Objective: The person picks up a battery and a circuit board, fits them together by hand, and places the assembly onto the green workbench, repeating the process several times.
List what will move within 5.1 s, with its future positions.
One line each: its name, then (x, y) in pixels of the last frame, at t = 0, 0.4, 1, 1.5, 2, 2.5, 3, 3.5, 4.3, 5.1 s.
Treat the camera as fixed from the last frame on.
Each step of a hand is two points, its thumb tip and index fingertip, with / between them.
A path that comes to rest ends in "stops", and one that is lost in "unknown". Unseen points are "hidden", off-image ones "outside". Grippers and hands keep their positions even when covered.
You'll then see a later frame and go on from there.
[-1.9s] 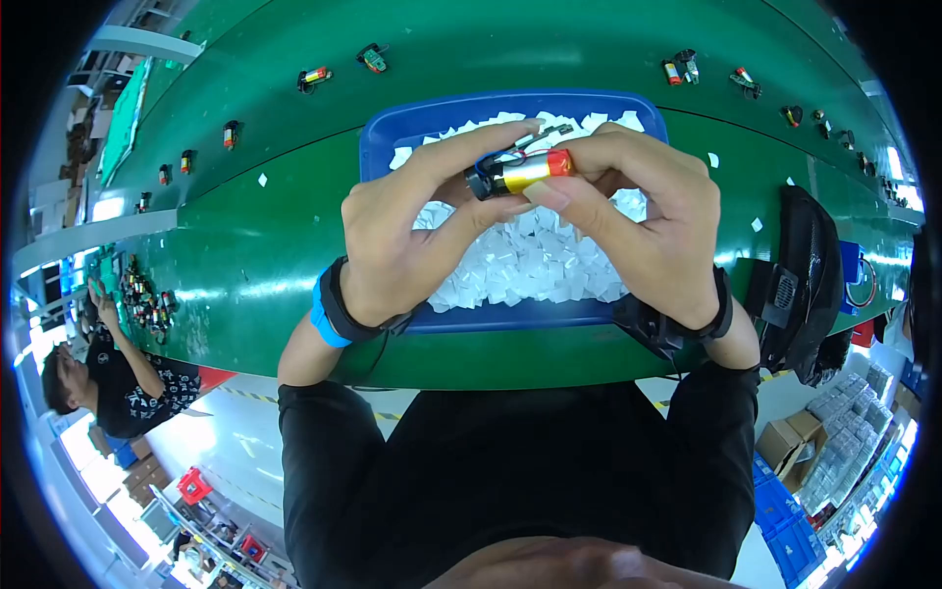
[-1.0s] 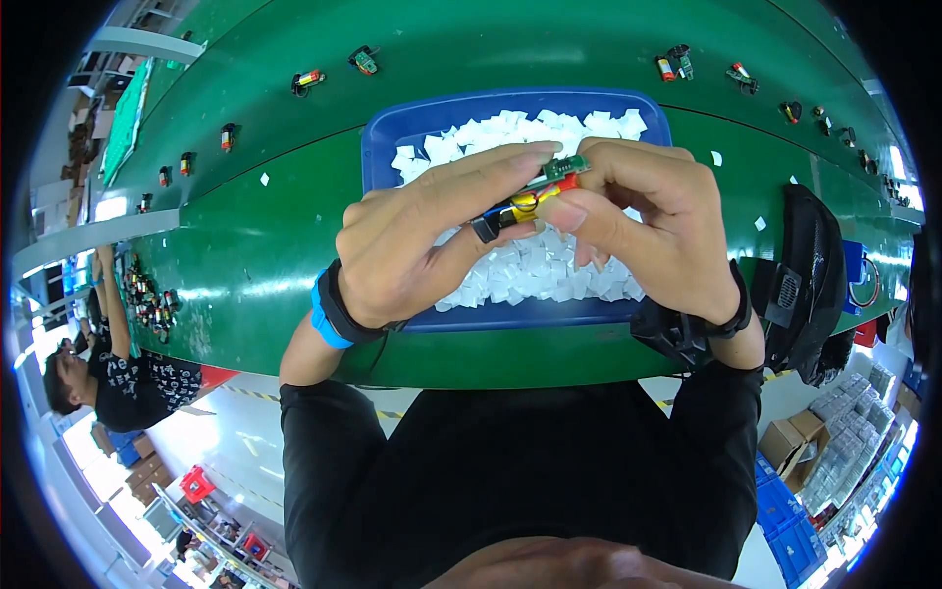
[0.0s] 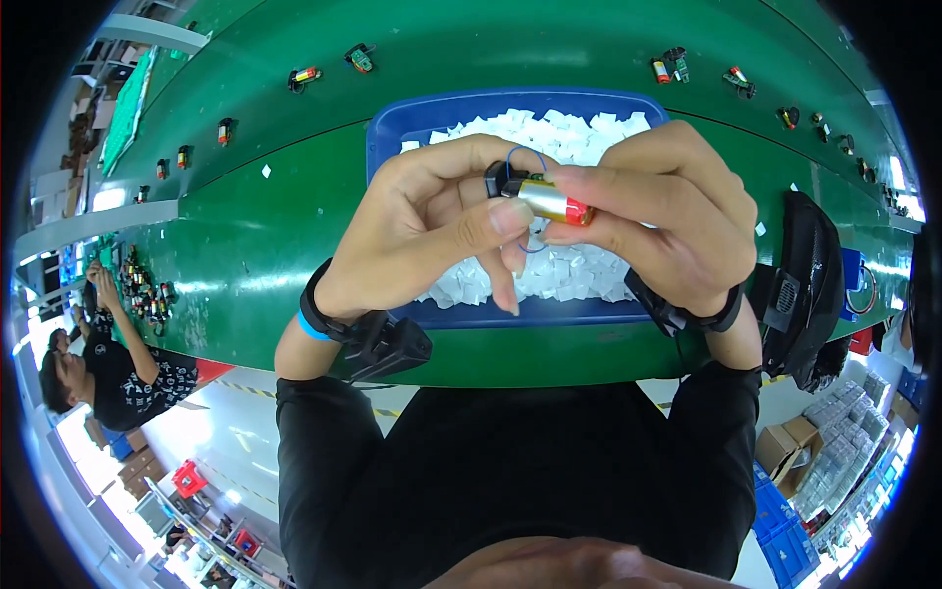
battery and circuit board assembly: (542, 196) (541, 206) (558, 236) (545, 243) (540, 207) (539, 170) (531, 161) (549, 171) (558, 186) (557, 159)
left hand: (518, 208)/(547, 174) (521, 221)/(546, 178) (551, 284)/(561, 195) (551, 279)/(552, 209) (540, 243)/(551, 173) (538, 194)/(539, 134) (519, 177)/(514, 121) (544, 193)/(548, 129) (562, 215)/(559, 150) (571, 175)/(569, 137)
right hand: (555, 234)/(557, 169) (564, 239)/(562, 175) (573, 266)/(588, 210) (567, 259)/(578, 219) (577, 233)/(582, 175) (566, 196)/(582, 119) (562, 182)/(564, 123) (580, 176)/(557, 148) (592, 197)/(590, 121) (586, 190)/(587, 139)

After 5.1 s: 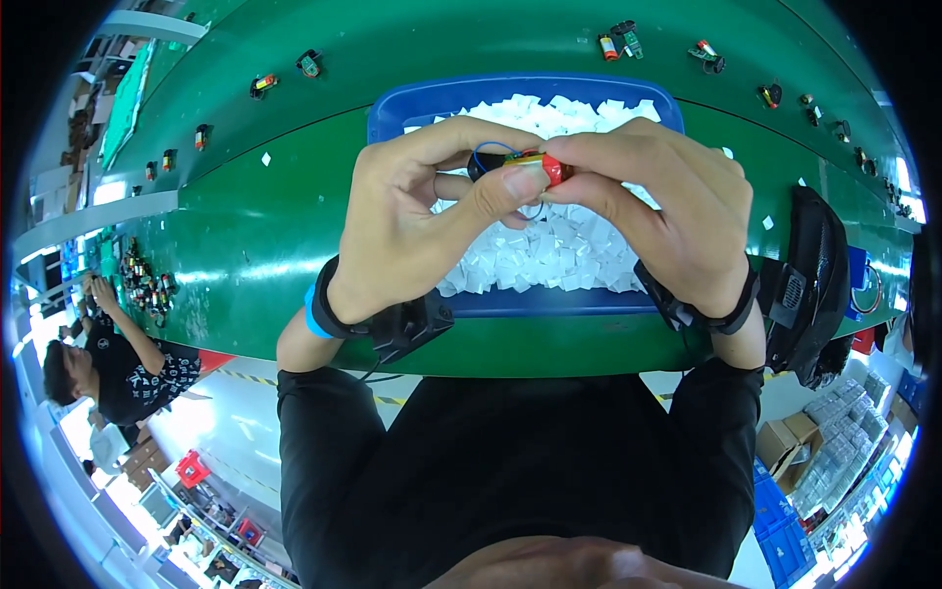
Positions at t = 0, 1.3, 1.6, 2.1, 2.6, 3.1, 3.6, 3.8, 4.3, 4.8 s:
battery and circuit board assembly: (523, 166) (547, 152) (539, 149) (529, 134) (531, 147) (511, 151) (519, 127) (525, 70) (434, 14) (434, 14)
battery and circuit board assembly: (618, 43) (618, 43) (618, 43) (618, 43) (618, 43) (618, 43) (618, 43) (618, 43) (618, 43) (643, 42)
left hand: (537, 184)/(540, 139) (547, 141)/(553, 136) (536, 133)/(549, 132) (543, 157)/(549, 110) (536, 182)/(545, 125) (523, 184)/(527, 145) (525, 139)/(528, 131) (527, 86)/(533, 92) outside (578, 35)/(560, 11)
right hand: (557, 199)/(552, 146) (567, 184)/(568, 163) (558, 176)/(556, 153) (578, 171)/(566, 113) (565, 164)/(556, 130) (558, 176)/(533, 146) (550, 157)/(544, 111) (564, 130)/(565, 79) (705, 92)/(713, 61) (680, 89)/(687, 64)

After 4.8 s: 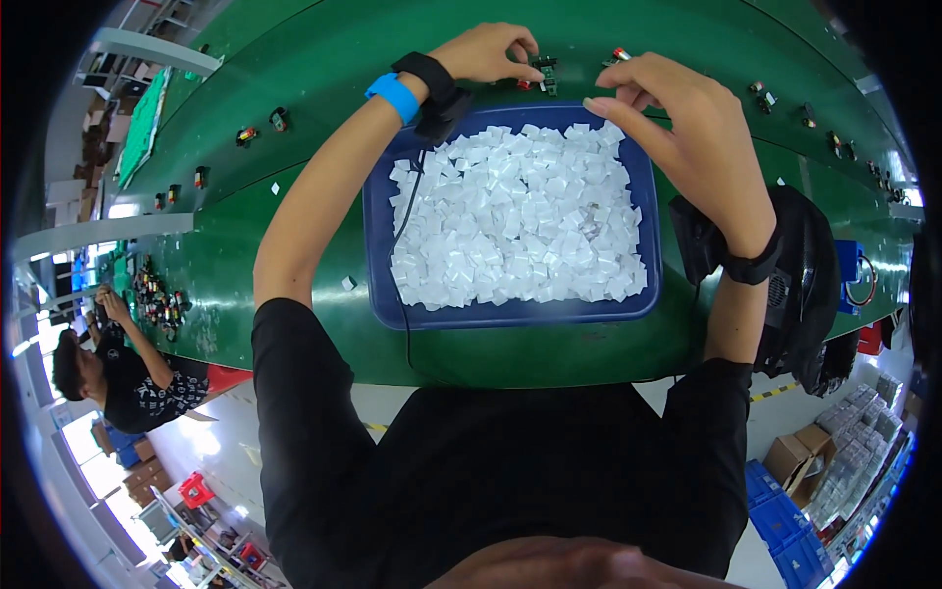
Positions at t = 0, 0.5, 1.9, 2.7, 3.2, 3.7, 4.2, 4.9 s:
battery and circuit board assembly: (536, 74) (511, 94) (456, 153) (457, 156) (474, 175) (452, 209) (444, 215) (441, 188)
left hand: (541, 72)/(527, 49) (535, 104)/(531, 72) (478, 193)/(469, 160) (466, 178)/(462, 159) (467, 196)/(466, 176) (483, 174)/(499, 186) (476, 161)/(479, 169) (486, 195)/(503, 172)
right hand: (612, 109)/(618, 82) (577, 114)/(585, 84) (518, 166)/(517, 149) (537, 147)/(521, 117) (517, 193)/(509, 159) (529, 209)/(512, 187) (522, 220)/(499, 193) (526, 180)/(508, 171)

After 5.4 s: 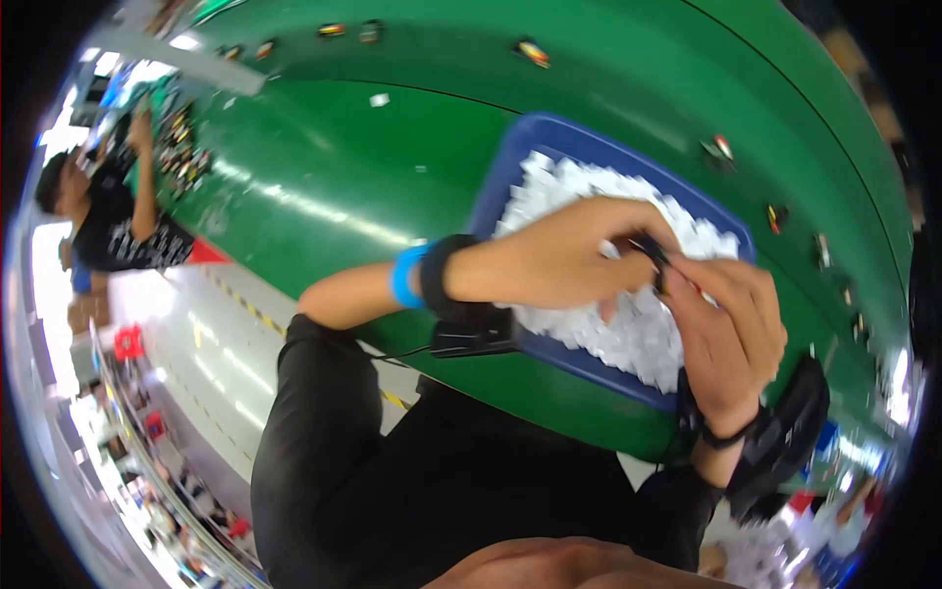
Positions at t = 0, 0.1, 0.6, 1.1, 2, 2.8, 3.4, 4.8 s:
battery and circuit board assembly: (653, 259) (653, 255) (665, 271) (680, 273) (678, 228) (701, 274) stops
left hand: (640, 282)/(669, 276) (633, 276)/(668, 260) (628, 279)/(670, 226) (659, 292)/(684, 241) (643, 254)/(671, 211) (656, 281)/(699, 225) (653, 291)/(696, 225) (671, 290)/(692, 237)
right hand: (675, 288)/(681, 276) (676, 288)/(679, 271) (669, 297)/(698, 273) (681, 297)/(701, 276) (694, 286)/(727, 257) (694, 303)/(725, 267) (700, 292)/(730, 251) (683, 300)/(723, 233)

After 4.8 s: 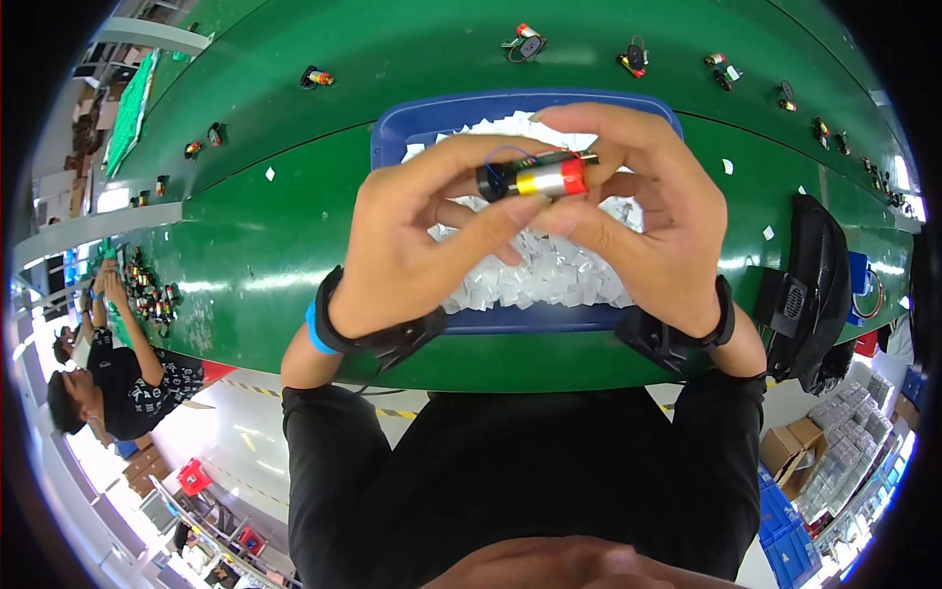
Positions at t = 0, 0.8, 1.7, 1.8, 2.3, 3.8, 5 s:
battery and circuit board assembly: (536, 175) (523, 198) (389, 51) stops
battery and circuit board assembly: (524, 44) (524, 44) (526, 43) (552, 60) (532, 139) (527, 191) (524, 183)
left hand: (531, 212)/(532, 144) (534, 210)/(529, 192) (534, 41)/(516, 41) (528, 55)/(531, 62) (511, 181)/(537, 137) (502, 165)/(515, 156) (520, 209)/(542, 159)
right hand: (547, 215)/(548, 121) (553, 214)/(547, 172) (561, 194)/(564, 159) (568, 175)/(577, 138) (558, 177)/(565, 146) (558, 202)/(560, 186) (585, 203)/(552, 168)

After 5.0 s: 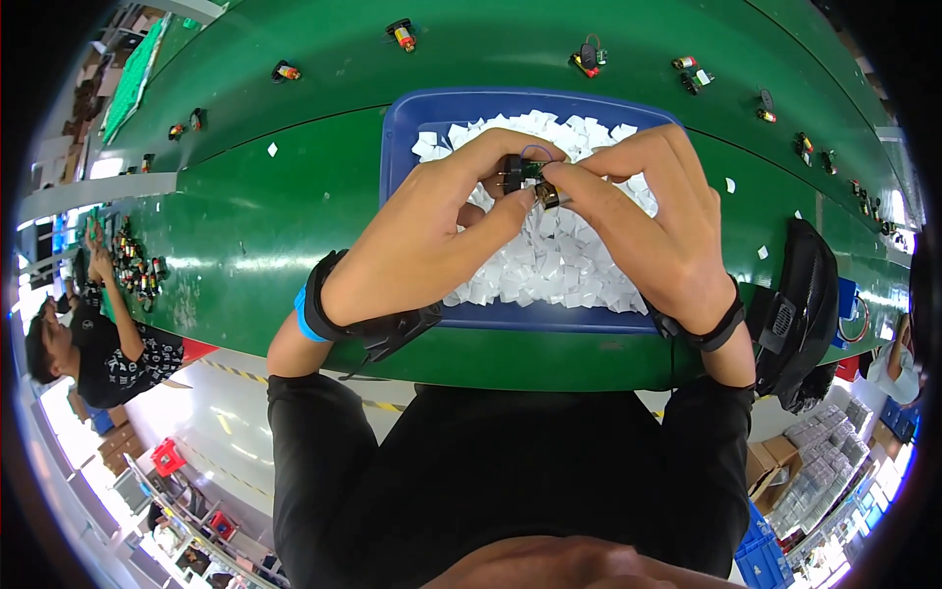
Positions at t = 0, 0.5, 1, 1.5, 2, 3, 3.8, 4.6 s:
battery and circuit board assembly: (533, 178) (541, 169) (525, 165) (523, 185) (518, 162) hidden (470, 32) (470, 32)
battery and circuit board assembly: (589, 57) (589, 57) (589, 57) (589, 57) (589, 57) (589, 57) (573, 139) (584, 158)
left hand: (524, 204)/(549, 157) (545, 198)/(551, 150) (540, 185)/(543, 119) (541, 205)/(547, 138) (537, 171)/(550, 143) (528, 28)/(492, 21) (537, 155)/(541, 137) (585, 194)/(559, 153)
right hand: (587, 204)/(560, 167) (579, 184)/(581, 147) (564, 207)/(569, 162) (570, 207)/(558, 185) (567, 181)/(581, 142) (553, 201)/(564, 169) (590, 177)/(600, 167) (609, 179)/(617, 166)

